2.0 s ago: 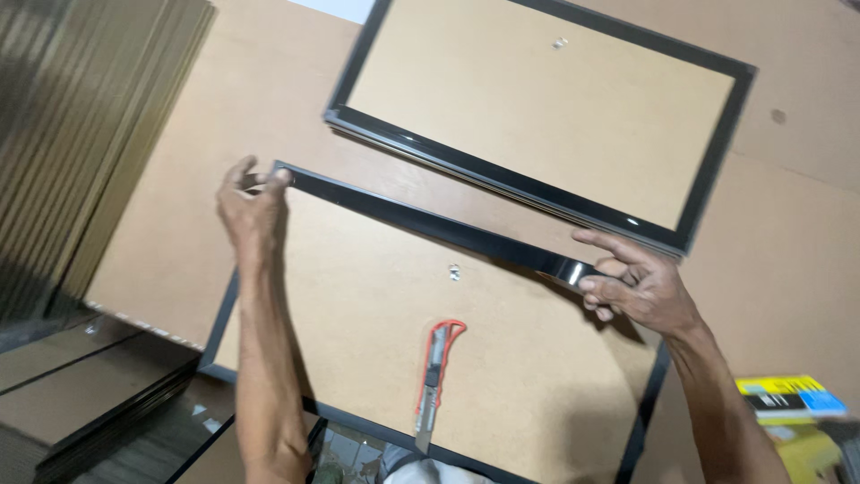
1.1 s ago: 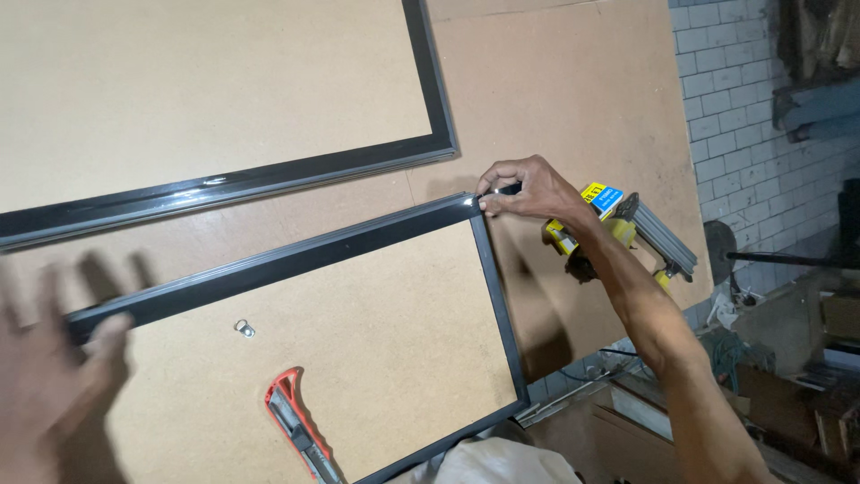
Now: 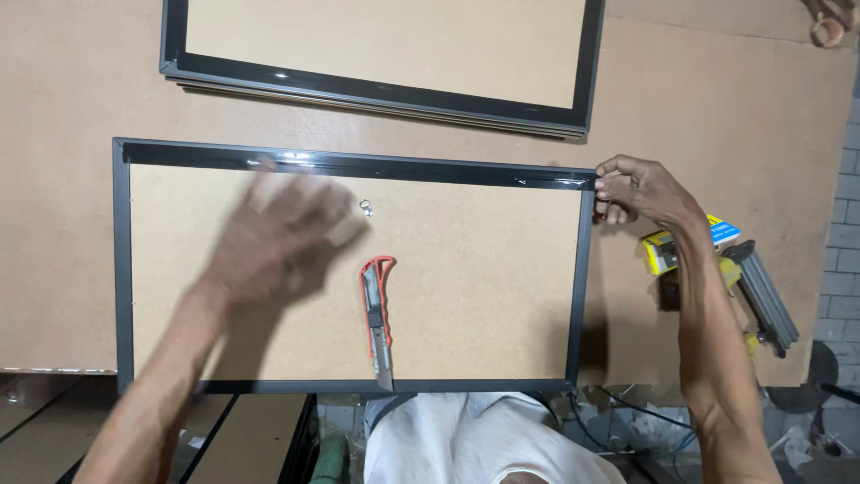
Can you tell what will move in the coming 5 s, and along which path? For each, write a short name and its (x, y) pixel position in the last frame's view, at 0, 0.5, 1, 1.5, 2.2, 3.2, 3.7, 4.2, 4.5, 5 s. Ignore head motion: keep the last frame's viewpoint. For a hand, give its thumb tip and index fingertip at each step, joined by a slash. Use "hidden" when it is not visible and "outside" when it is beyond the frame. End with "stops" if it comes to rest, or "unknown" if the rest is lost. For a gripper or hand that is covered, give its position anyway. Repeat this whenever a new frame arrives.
black tape roll: (613, 188) (583, 187) (560, 188) (656, 196) (543, 353) (517, 429) (511, 399) (519, 404) (512, 407) (503, 403)
red utility knife: (378, 317) (480, 280) (545, 221) (516, 244) (450, 291) (450, 291) (450, 291) (450, 291) (417, 306) (491, 395)
left hand: (308, 242)/(315, 209) (463, 285)/(458, 263) (523, 231)/(526, 181) (502, 234)/(513, 191) (546, 201)/(539, 194) (554, 179)/(502, 144) (556, 376)/(543, 289) (544, 280)/(543, 193) (397, 297)/(403, 280) (443, 384)/(503, 380)
right hand: (598, 185)/(594, 182) (571, 173)/(569, 181) (550, 178)/(548, 182) (648, 190)/(646, 186) (541, 359)/(565, 320) (503, 443)/(516, 429) (507, 387)/(516, 377) (523, 387)/(513, 391) (518, 384)/(506, 392) (508, 388)/(496, 389)

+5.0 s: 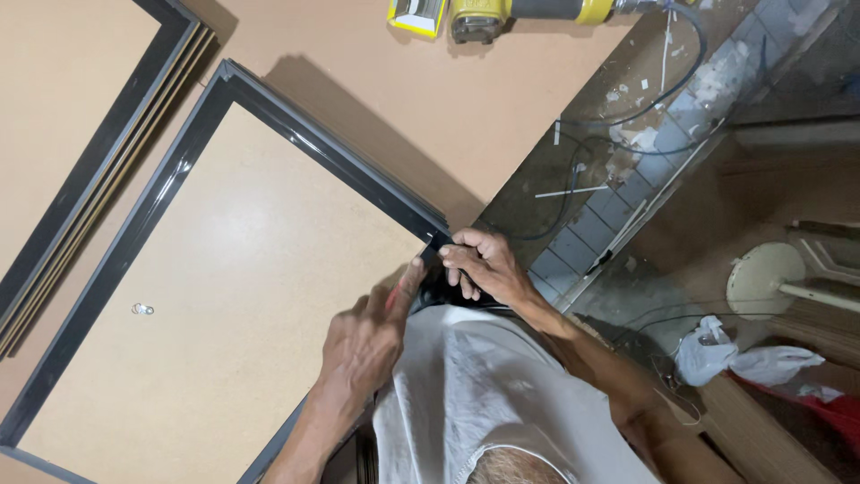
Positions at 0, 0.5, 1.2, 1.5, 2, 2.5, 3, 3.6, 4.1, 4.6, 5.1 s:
black tape roll: (461, 263) (524, 242) (253, 430) outside (203, 473) (296, 483) (302, 470) (296, 478) (292, 456) (299, 467) outside
red utility knife: (398, 292) (402, 251) (273, 329) (273, 329) (273, 329) (273, 329) (273, 329) (273, 329) (313, 285) (220, 470) (187, 469)
left hand: (379, 314)/(410, 264) (431, 271)/(432, 224) (218, 442)/(215, 434) (94, 417)/(84, 417) (84, 366)/(53, 362) (84, 356)/(79, 344) (185, 417)/(104, 406) (86, 346)/(15, 342) (353, 264)/(338, 243) (237, 467)/(239, 437) (246, 466)/(164, 443)
right hand: (449, 251)/(448, 259) (509, 250)/(505, 248) (245, 449)/(238, 415) outside/(206, 429) (177, 480)/(179, 416) outside/(310, 466) (299, 465)/(304, 441) (286, 470)/(289, 467) (275, 459)/(274, 450) (277, 455)/(286, 459) (276, 483)/outside

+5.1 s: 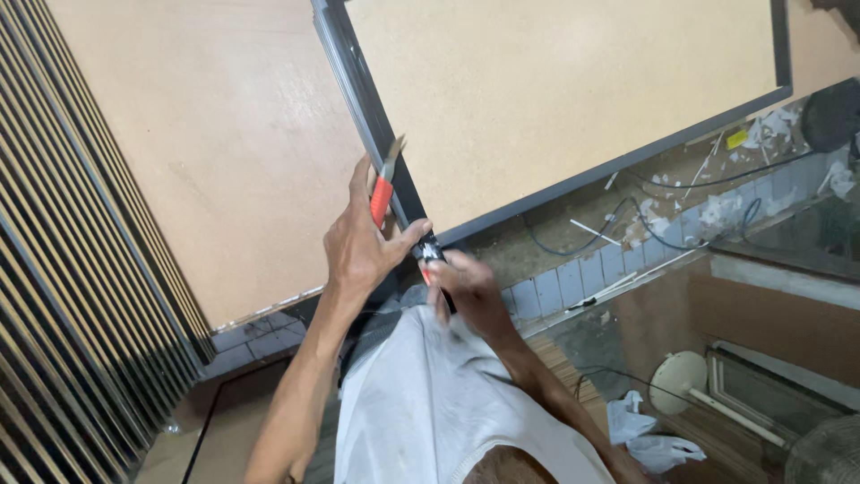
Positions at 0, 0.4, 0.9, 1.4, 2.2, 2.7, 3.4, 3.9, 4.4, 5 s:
black tape roll: (438, 280) (524, 256) (636, 131) (622, 129) (608, 135) (810, 70) (738, 99) (740, 83) (727, 96) (722, 110)
red utility knife: (383, 192) (402, 183) (545, 35) (541, 40) (541, 40) (541, 40) (541, 40) (541, 40) (537, 13) (786, 115)
left hand: (426, 232)/(358, 156) (436, 240)/(384, 154) (573, 92)/(565, 64) (578, 137)/(566, 139) (374, 230)/(329, 257) unknown
right hand: (436, 270)/(427, 280) (535, 245)/(519, 250) (642, 131)/(619, 139) (643, 127)/(601, 116) (606, 142)/(561, 125) (793, 83)/(794, 66) (717, 111)/(716, 102) (716, 93)/(713, 83) (713, 94)/(694, 87) (708, 118)/(706, 123)

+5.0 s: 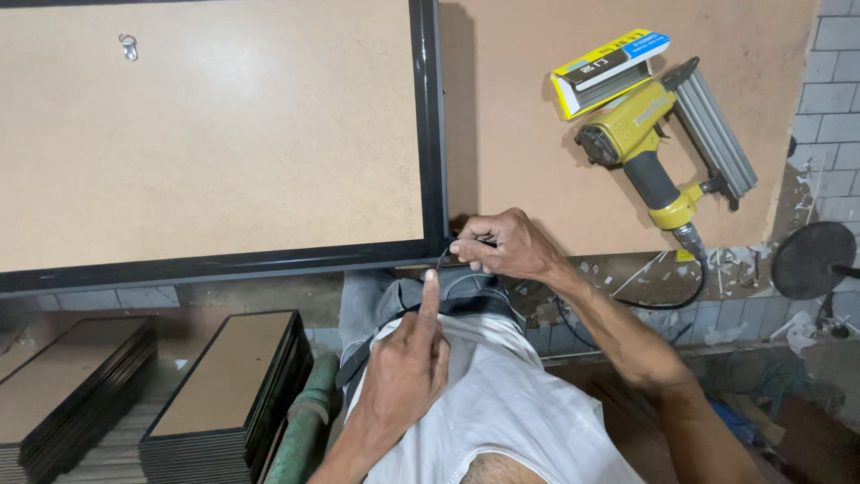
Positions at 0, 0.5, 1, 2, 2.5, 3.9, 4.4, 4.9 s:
black tape roll: (477, 245) (477, 249) (483, 218) outside outside outside outside (520, 23)
red utility knife: (433, 289) (436, 281) outside outside outside (229, 186) stops
black picture frame with brown backing: (168, 134) (168, 134) (168, 134) outside outside stops
left hand: (438, 337)/(423, 270) (435, 336)/(424, 270) (47, 229)/outside outside outside outside (44, 101)/(8, 76) (69, 58)/(17, 3)
right hand: (454, 248)/(460, 252) (457, 251)/(467, 254) (441, 246)/(475, 197) outside outside outside (509, 6)/outside (488, 40)/(496, 25)

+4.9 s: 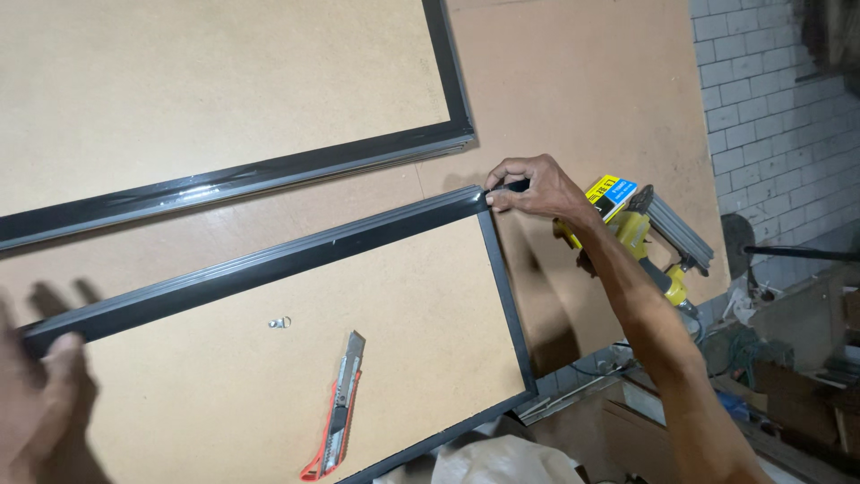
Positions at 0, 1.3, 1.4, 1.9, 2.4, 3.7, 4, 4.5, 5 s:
black tape roll: (512, 186) (492, 180) (486, 177) (463, 186) (533, 158) (498, 348) (498, 444) (491, 418) (482, 397)
red utility knife: (339, 409) (345, 369) (359, 351) (449, 241) (449, 245) (400, 338) stops
left hand: (128, 320)/(62, 282) (351, 395)/(326, 358) (364, 372)/(341, 330) (458, 262)/(435, 213) (443, 277)/(428, 226) (439, 186)/(402, 150) (433, 184)/(390, 168) (444, 200)/(397, 155) (505, 381)/(472, 294)
right hand: (491, 202)/(491, 188) (475, 180)/(469, 177) (468, 180)/(465, 181) (449, 179)/(453, 188) (519, 166)/(518, 172) (497, 371)/(505, 333) (489, 460)/(497, 441) (480, 417)/(486, 402) (474, 390)/(477, 378)

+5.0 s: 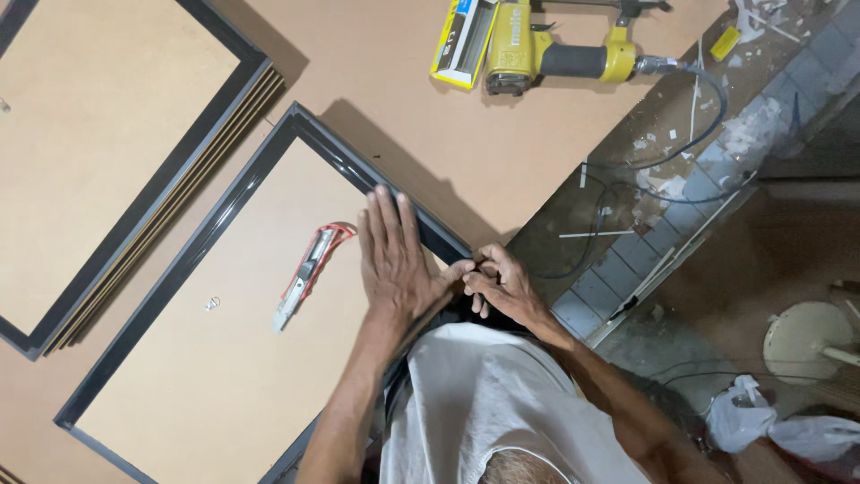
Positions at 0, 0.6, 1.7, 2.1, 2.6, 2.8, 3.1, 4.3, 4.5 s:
black tape roll: (484, 280) (483, 287) (544, 274) (395, 339) (238, 478) outside (233, 479) outside outside
red utility knife: (309, 273) (303, 276) (428, 276) (288, 349) (274, 390) stops
left hand: (464, 255)/(390, 193) (316, 290)/(319, 251) (449, 289)/(462, 248) (341, 367)/(306, 342) (170, 444)/(163, 440) (133, 396)/(128, 394) (142, 362)/(108, 355) (272, 442)/(204, 414) (155, 360)/(93, 354)
right hand: (470, 277)/(473, 265) (469, 271)/(470, 280) (530, 279)/(528, 278) (396, 357)/(388, 341) outside/(233, 440) outside/(230, 443) outside/(221, 425) (305, 482)/(313, 460) (304, 478)/(307, 465)

